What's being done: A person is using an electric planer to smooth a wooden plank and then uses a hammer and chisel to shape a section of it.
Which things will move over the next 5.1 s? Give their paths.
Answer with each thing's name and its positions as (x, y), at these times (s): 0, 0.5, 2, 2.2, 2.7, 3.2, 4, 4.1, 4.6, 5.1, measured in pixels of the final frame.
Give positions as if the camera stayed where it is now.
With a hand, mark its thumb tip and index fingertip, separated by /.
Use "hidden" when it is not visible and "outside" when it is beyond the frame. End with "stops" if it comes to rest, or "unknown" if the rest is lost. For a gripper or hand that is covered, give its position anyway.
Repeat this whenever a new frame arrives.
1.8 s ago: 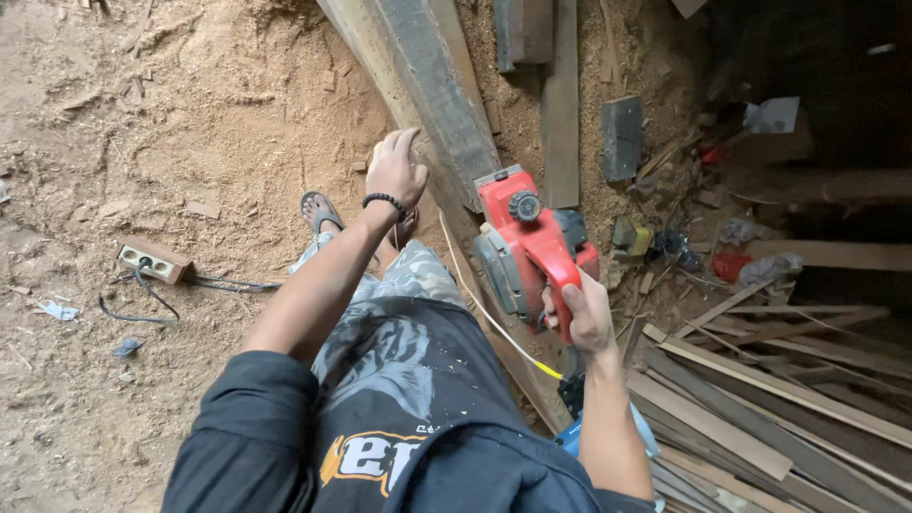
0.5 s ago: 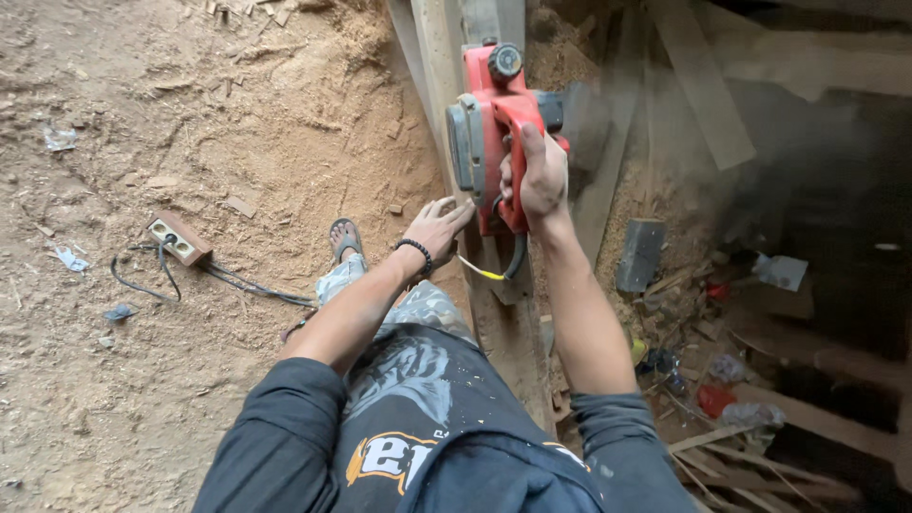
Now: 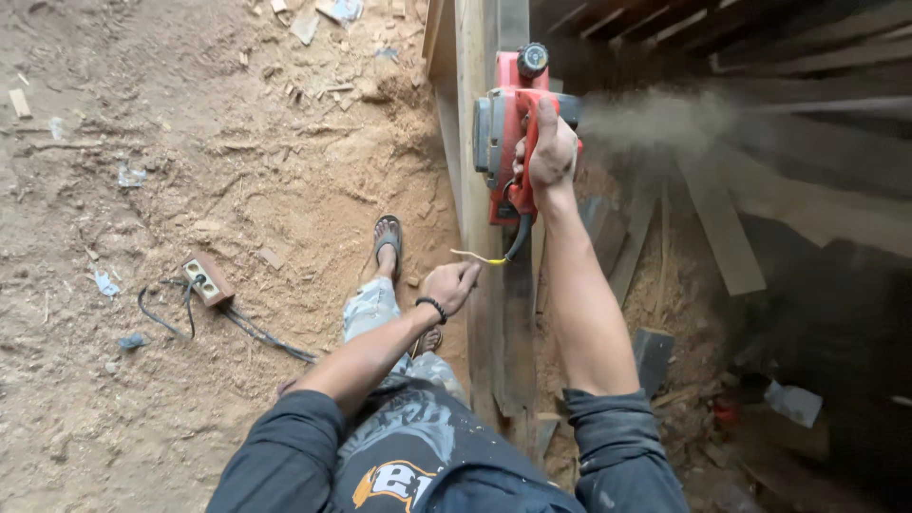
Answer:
red electric planer: (519, 135) outside (529, 138) (524, 188) (522, 327) (528, 511) (513, 485) (525, 495) stops
long grey wooden plank: (513, 242) (513, 242) outside outside (509, 124) (513, 269) (517, 282) (515, 279) (499, 275) (468, 251)
left hand: (480, 272)/(475, 292) (510, 106)/(494, 96) outside outside (511, 153)/(489, 118) (525, 279)/(483, 248) (531, 287)/(493, 245) (531, 286)/(491, 246) (513, 328)/(472, 270) (495, 347)/(452, 291)
right hand: (548, 106)/(529, 141) outside (551, 92)/(533, 119) (549, 160)/(530, 179) (540, 348)/(524, 357) outside (542, 500)/(548, 493) (524, 451)/(549, 434) (477, 421)/(501, 404) (459, 408)/(477, 406)

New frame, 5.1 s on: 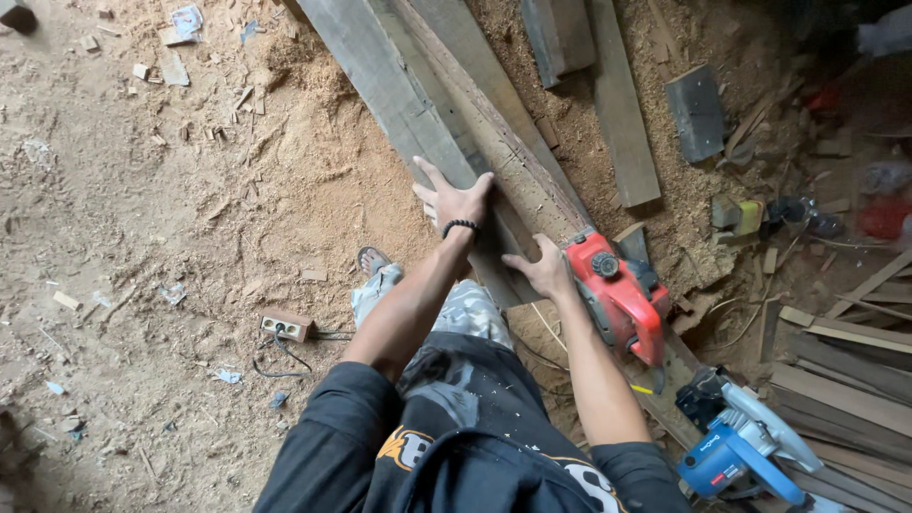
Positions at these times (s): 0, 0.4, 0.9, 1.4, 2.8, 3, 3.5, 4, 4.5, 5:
long grey wooden plank: (406, 121) (407, 131) (364, 127) (334, 84) (313, 14) outside outside outside outside outside
left hand: (493, 186)/(420, 168) (477, 198)/(407, 174) (379, 240)/(330, 185) (272, 224)/(255, 150) outside outside outside outside outside (440, 38)/(457, 3)
right hand: (502, 261)/(523, 251) (483, 269)/(502, 260) (348, 303)/(362, 302) (392, 162)/(400, 154) (459, 124)/(468, 84) (446, 110)/(469, 69) (481, 121)/(508, 79) (494, 123)/(526, 85) (419, 122)/(460, 101) (476, 99)/(489, 91)

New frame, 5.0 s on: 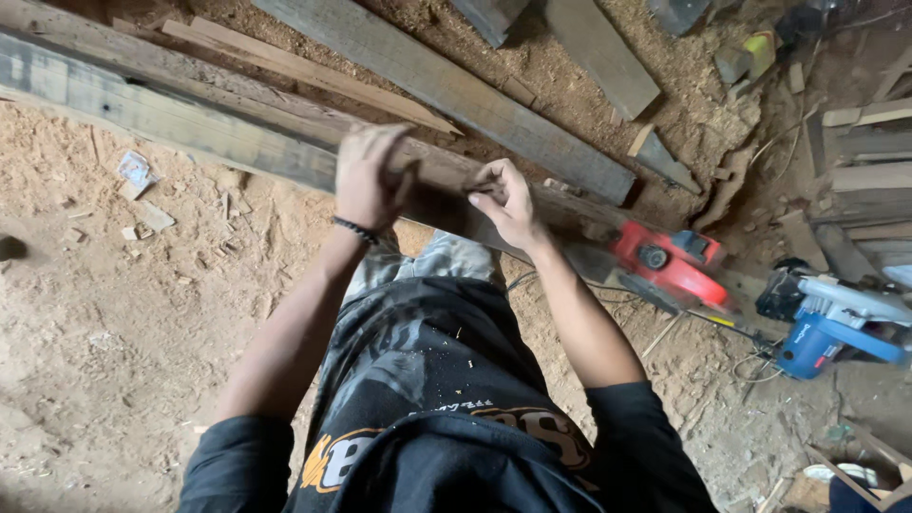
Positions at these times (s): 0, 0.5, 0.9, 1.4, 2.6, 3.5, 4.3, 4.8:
red electric planer: (670, 268) (675, 263) (717, 282) (744, 321) (880, 396) hidden hidden hidden
long grey wooden plank: (306, 154) (474, 209) (474, 209) (474, 209) (474, 209) hidden hidden hidden
left hand: (417, 174)/(416, 137) (613, 286)/(625, 253) (609, 286)/(638, 254) (617, 292)/(634, 271) (864, 343)/(879, 336) (900, 341)/(879, 319) outside outside
right hand: (474, 201)/(481, 184) (683, 297)/(713, 284) (717, 292)/(734, 311) (742, 321)/(775, 332) (872, 416)/(899, 395) outside outside outside

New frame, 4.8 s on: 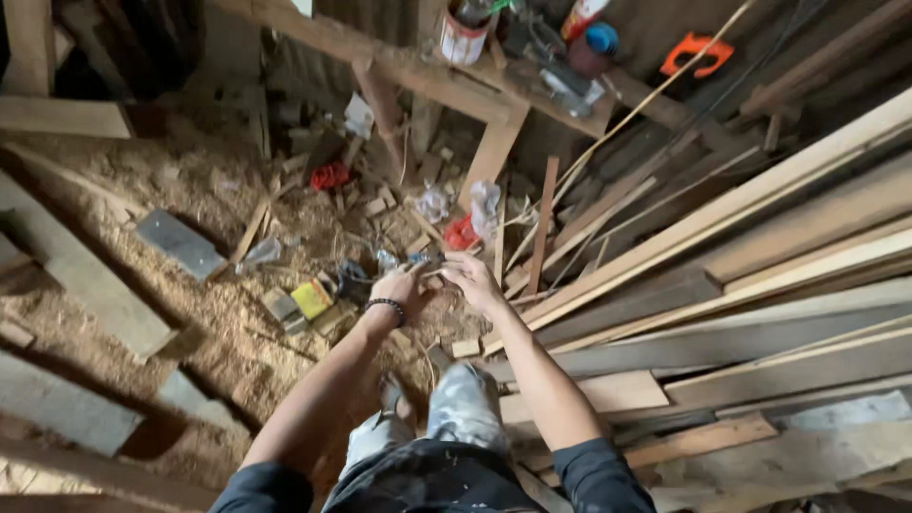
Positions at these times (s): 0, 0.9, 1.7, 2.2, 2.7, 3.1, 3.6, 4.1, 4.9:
left hand: (441, 299)/(436, 265) outside outside outside outside outside outside outside outside
right hand: (440, 276)/(441, 257) outside outside outside outside outside outside outside outside

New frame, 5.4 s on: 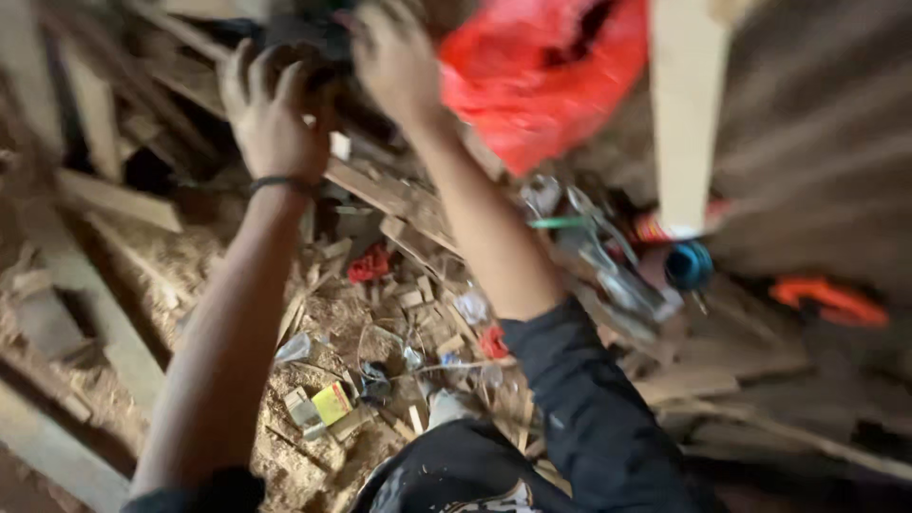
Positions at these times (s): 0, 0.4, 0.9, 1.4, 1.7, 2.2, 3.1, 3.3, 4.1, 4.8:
metal pliers: (598, 228) (598, 228) (598, 228) (587, 214) (607, 216) (603, 231) (605, 258) (608, 260) (382, 358) outside
left hand: (329, 98)/(316, 74) (388, 160)/(371, 140) (398, 158)/(369, 152) (389, 163)/(372, 135) (378, 163)/(371, 152) (383, 163)/(370, 148) (390, 165)/(367, 136) (395, 161)/(371, 139) (333, 345)/(320, 325) outside

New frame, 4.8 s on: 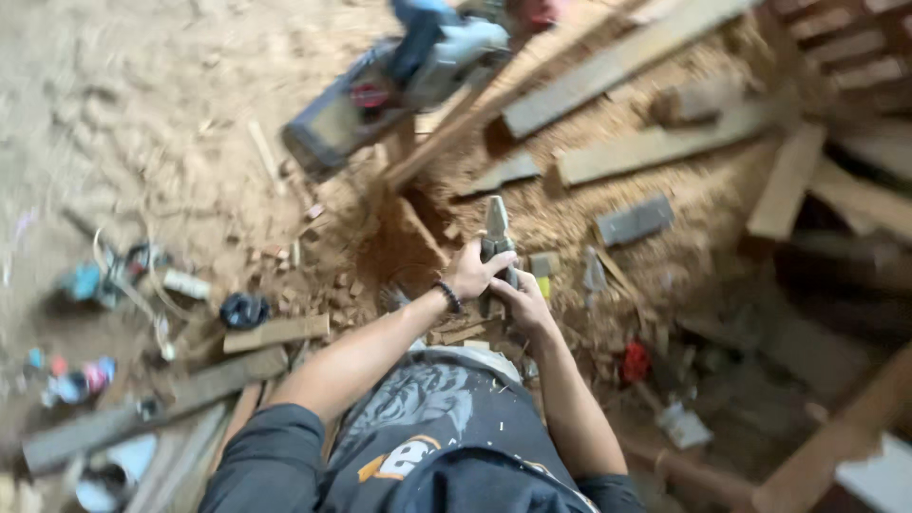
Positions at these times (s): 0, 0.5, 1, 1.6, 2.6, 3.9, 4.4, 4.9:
metal pliers: (497, 242) (236, 200) (130, 194) (142, 164) outside outside (104, 313) (164, 296)
left hand: (513, 261)/(495, 250) (287, 196)/(296, 206) (188, 182)/(199, 193) (200, 158)/(219, 168) outside (13, 290)/(44, 277) (105, 282)/(119, 272) (162, 272)/(169, 265)
right hand: (486, 290)/(488, 294) (290, 242)/(298, 244) (208, 220)/(223, 224) (222, 193)/(239, 202) outside (36, 265)/(55, 268) (110, 267)/(118, 263) (164, 271)/(165, 267)

